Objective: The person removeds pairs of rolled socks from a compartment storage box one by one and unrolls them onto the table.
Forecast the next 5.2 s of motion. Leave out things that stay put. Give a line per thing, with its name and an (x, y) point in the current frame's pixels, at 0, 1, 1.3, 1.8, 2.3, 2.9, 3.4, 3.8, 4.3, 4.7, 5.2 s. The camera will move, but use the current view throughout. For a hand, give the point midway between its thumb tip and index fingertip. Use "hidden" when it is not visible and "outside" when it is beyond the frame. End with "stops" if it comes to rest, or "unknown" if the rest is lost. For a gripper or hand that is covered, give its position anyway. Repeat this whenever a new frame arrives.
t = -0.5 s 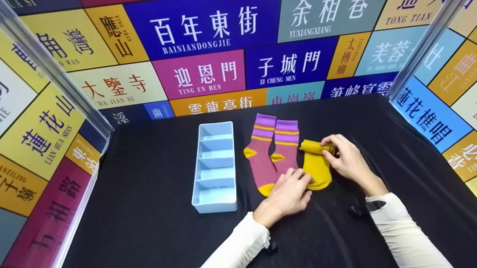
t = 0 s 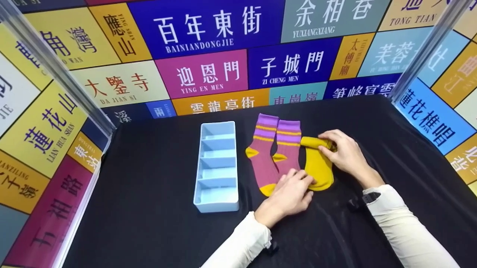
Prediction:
yellow sock with black-and-white striped cuff: (318, 164) (318, 161) (319, 160) (319, 159) (319, 158) (319, 157) (319, 156) (318, 154) (319, 154) (324, 152) (334, 151)
left hand: (317, 184) (317, 184) (317, 184) (317, 184) (317, 184) (317, 184) (317, 185) (316, 183) (316, 181) (312, 177) (310, 176)
right hand: (324, 140) (325, 132) (324, 134) (324, 130) (324, 128) (325, 127) (322, 127) (327, 126) (329, 130) (334, 126) (349, 125)

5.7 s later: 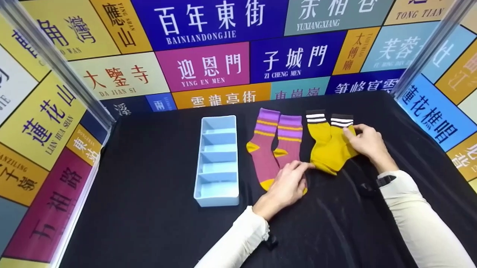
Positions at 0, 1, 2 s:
yellow sock with black-and-white striped cuff: (338, 147) (343, 149) (352, 154)
yellow sock with black-and-white striped cuff: (319, 136) (321, 137) (323, 150)
left hand: (313, 170) (315, 174) (321, 183)
right hand: (352, 126) (359, 143) (363, 162)

